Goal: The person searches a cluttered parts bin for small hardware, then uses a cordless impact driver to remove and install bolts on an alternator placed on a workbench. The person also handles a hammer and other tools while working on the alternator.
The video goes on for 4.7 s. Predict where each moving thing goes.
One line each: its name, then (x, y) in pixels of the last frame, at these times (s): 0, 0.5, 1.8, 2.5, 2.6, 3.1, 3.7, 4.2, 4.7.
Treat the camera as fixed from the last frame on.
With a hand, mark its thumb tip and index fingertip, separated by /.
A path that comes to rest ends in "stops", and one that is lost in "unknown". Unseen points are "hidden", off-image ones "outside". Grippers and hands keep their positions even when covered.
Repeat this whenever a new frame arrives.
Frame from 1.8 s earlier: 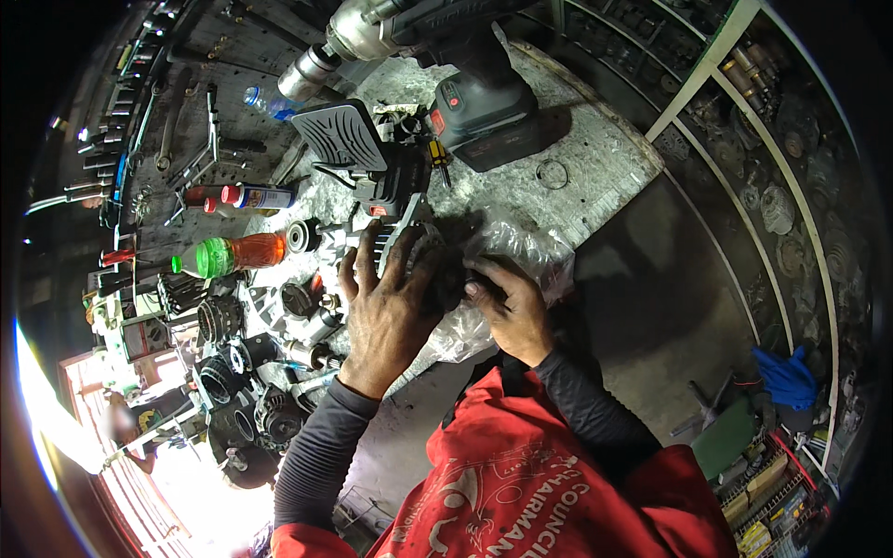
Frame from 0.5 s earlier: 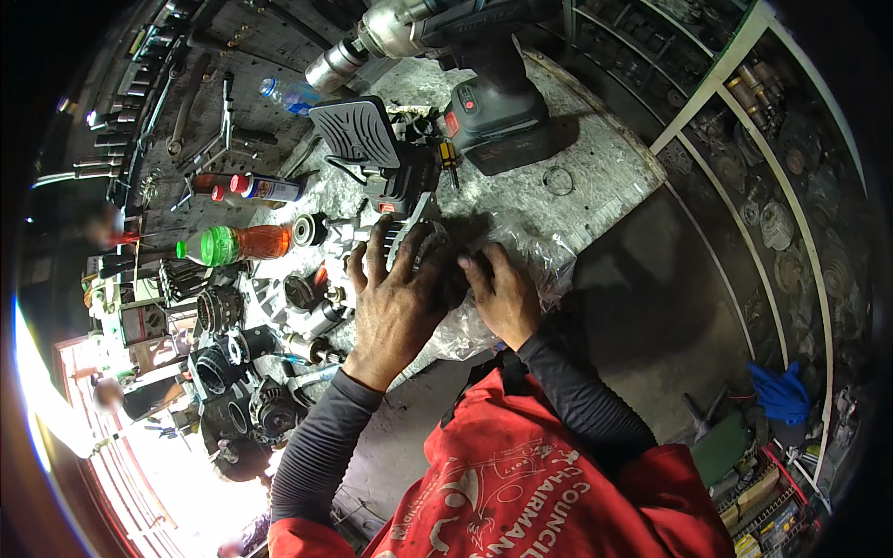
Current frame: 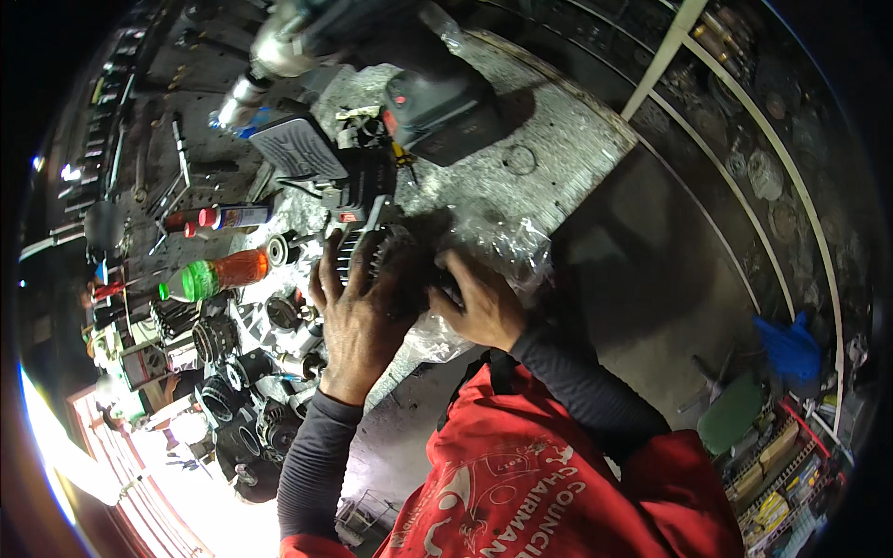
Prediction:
silver alternator: (360, 268) (370, 258) (379, 261) (381, 255) (380, 254) (381, 249) (380, 251) (376, 251) (367, 255)
left hand: (416, 299)/(407, 249) (412, 298)/(403, 248) (395, 304)/(396, 252) (399, 305)/(395, 255) (393, 305)/(400, 255) (417, 294)/(415, 250) (413, 287)/(421, 251) (407, 294)/(413, 254) (402, 303)/(406, 259)
right hand: (425, 276)/(443, 269) (430, 283)/(444, 278) (410, 290)/(427, 278) (421, 309)/(430, 270) (419, 309)/(430, 274) (428, 301)/(437, 266) (410, 295)/(429, 268) (422, 299)/(433, 266) (413, 294)/(434, 269)

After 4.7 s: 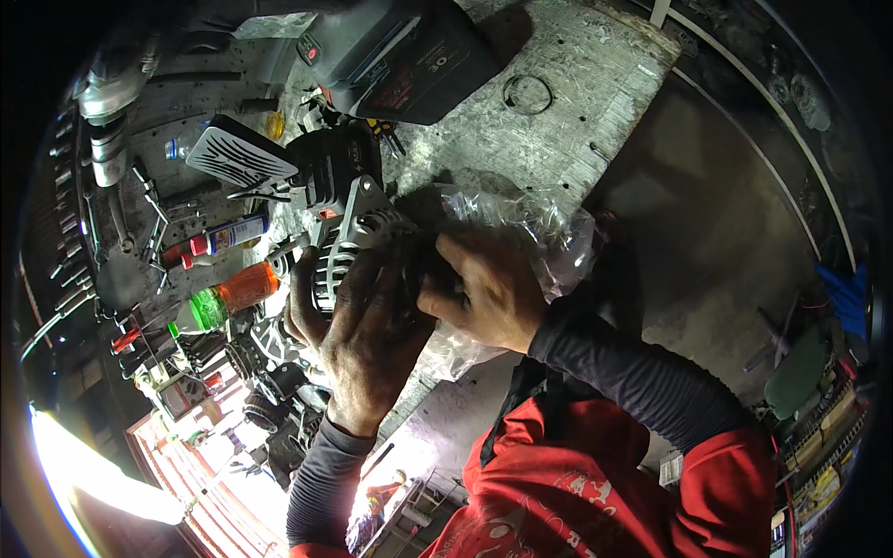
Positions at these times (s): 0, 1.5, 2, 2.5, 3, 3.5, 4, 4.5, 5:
cordless impact driver: (265, 21) outside outside (725, 339) (582, 271) (564, 278) (568, 273) (567, 269) (556, 271)
silver alternator: (352, 259) (360, 274) (360, 274) (360, 274) (356, 280) (355, 282) (346, 281) (358, 276) (360, 274)
left hand: (410, 307)/(400, 255) (147, 136)/(160, 108) unknown
right hand: (421, 295)/(444, 257) (374, 14)/outside outside (691, 324)/(668, 230) (572, 294)/(556, 270) (554, 301)/(532, 275) (551, 298)/(532, 270) (553, 298)/(536, 278) (546, 301)/(522, 277)

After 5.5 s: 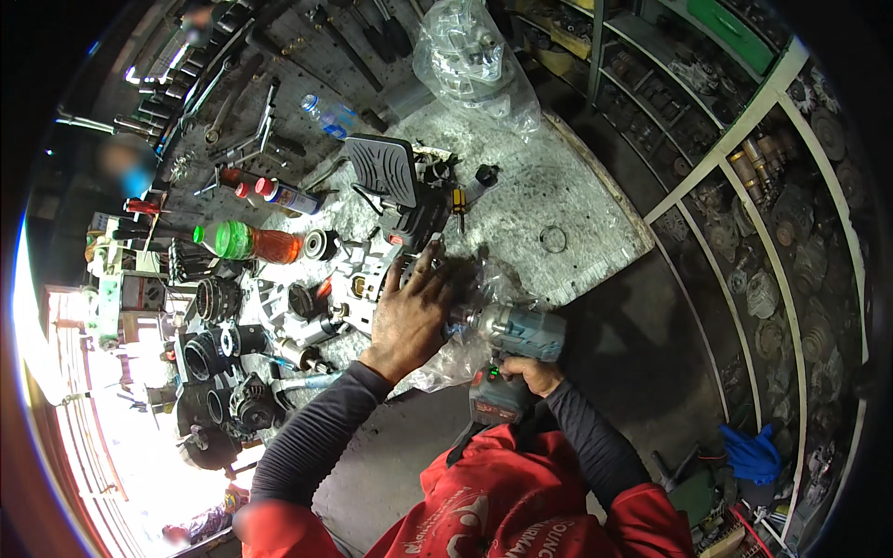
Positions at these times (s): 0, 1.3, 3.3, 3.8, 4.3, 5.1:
cordless impact driver: (513, 354) (564, 377) hidden hidden (472, 187) (335, 179)
right hand: (500, 368)/(491, 352) (548, 386)/(545, 363) (669, 116)/(650, 116) (629, 116)/(609, 114) (565, 114)/(563, 123) (558, 96)/(554, 104)

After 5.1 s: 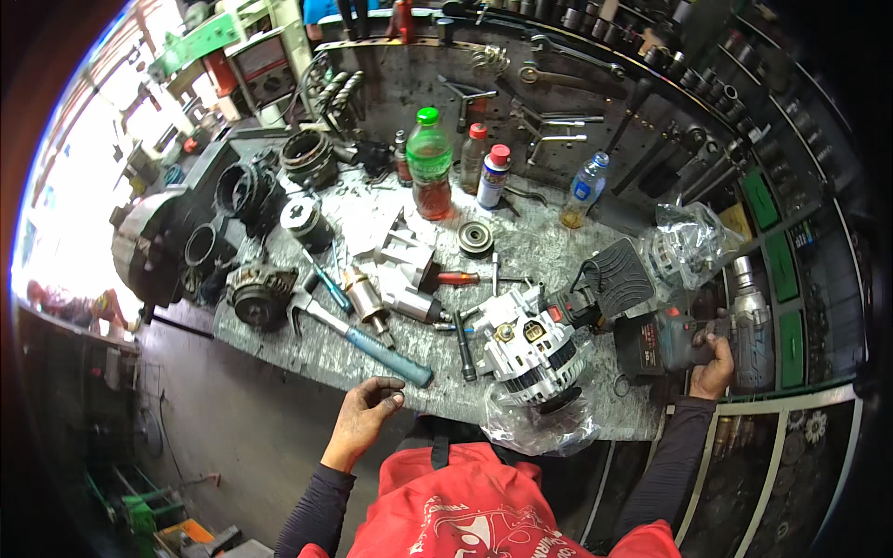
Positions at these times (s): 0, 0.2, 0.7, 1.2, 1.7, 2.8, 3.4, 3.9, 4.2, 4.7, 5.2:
cordless impact driver: (709, 339) (702, 341) (695, 341) (687, 340) (698, 337) stops
left hand: (400, 400)/(402, 388) (405, 382)/(406, 370) (471, 360)/(470, 347) (432, 390)/(430, 378) (390, 384)/(391, 374) (250, 373)/(253, 364) (249, 392)/(252, 390) (259, 418)/(264, 419) (243, 420)/(246, 420) (223, 389)/(229, 398) (240, 289)/(243, 300)
right hand: (712, 336)/(705, 337) (704, 342)/(698, 340) (691, 340)/(682, 335) (694, 333)/(685, 326) (693, 359)/(704, 366) (266, 385)/(273, 375) (229, 379)/(237, 372) (256, 394)/(269, 388) (319, 420)/(331, 417) (341, 463)/(362, 464) (312, 446)/(317, 449)

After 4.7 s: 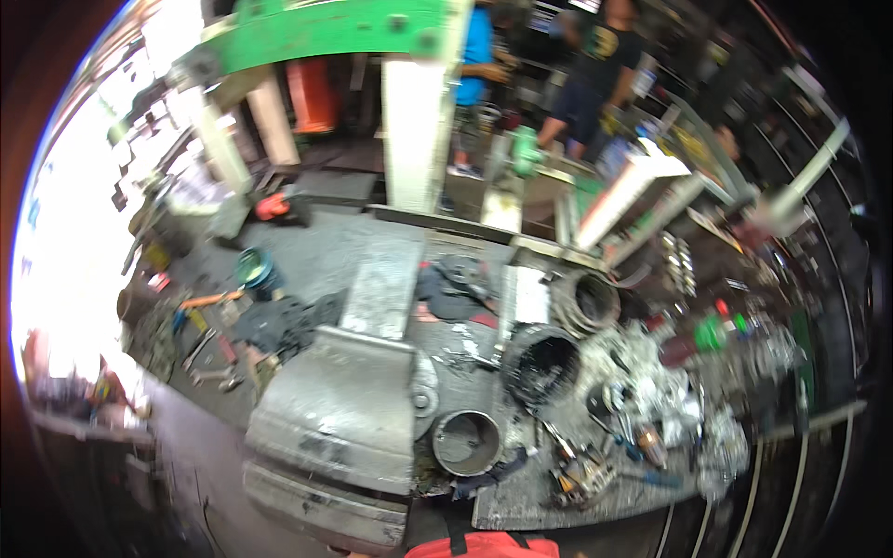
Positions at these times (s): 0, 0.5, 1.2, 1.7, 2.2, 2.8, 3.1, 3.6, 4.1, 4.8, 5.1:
silver alternator: (723, 444) (723, 444) (723, 444) (723, 444) (726, 445) (717, 450) (721, 454) (722, 457) (719, 463) (723, 460) (723, 456)
clear plastic bag: (716, 481) (716, 481) (716, 481) (716, 481) (716, 481) (716, 481) (713, 484) (694, 493) (692, 494) hidden hidden
left hand: (363, 532)/(370, 536) (395, 429)/(396, 441) (507, 473)/(494, 480) (632, 508)/(621, 509) (716, 422)/(694, 408) (706, 437)/(695, 414) (720, 435)/(697, 419) (733, 447)/(715, 427) stops
right hand: outside/(560, 555) outside (595, 546)/(593, 546) (646, 544)/(642, 546) (722, 470)/(714, 475) (714, 472)/(707, 483) (716, 473)/(708, 482) (705, 484)/(702, 483) (706, 482)/(705, 473) (697, 479)/(697, 472) (695, 477)/(694, 469)

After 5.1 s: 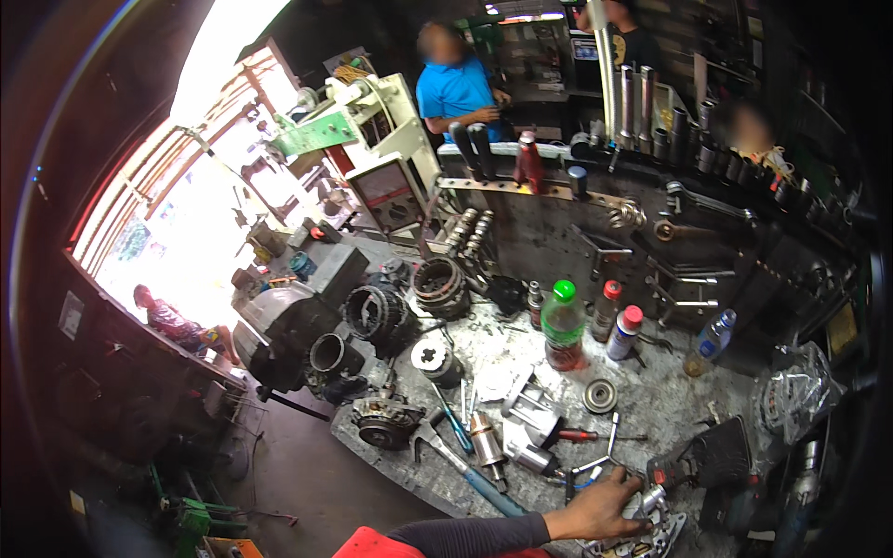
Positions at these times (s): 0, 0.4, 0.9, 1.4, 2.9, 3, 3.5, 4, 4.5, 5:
cordless impact driver: (774, 509) (774, 509) (774, 509) (774, 509) (774, 509) (774, 509) (774, 509) (766, 507) (775, 474) hidden
silver alternator: (642, 536) (634, 537) (633, 540) (618, 518) (616, 512) (617, 513) (620, 516) (618, 506) (618, 490) (611, 494)
left hand: (642, 525)/(639, 485) (638, 529)/(637, 484) (627, 531)/(624, 490) (612, 456)/(598, 454) (551, 488)/(559, 474) (538, 492)/(548, 478) (542, 533)/(560, 519) outside/(664, 553) (647, 540)/(668, 518) (636, 536)/(662, 519)
right hand: outside/(650, 550) outside outside outside/(638, 556) outside outside (732, 557)/(746, 552) (770, 500)/(772, 485) (778, 460)/(777, 449) outside

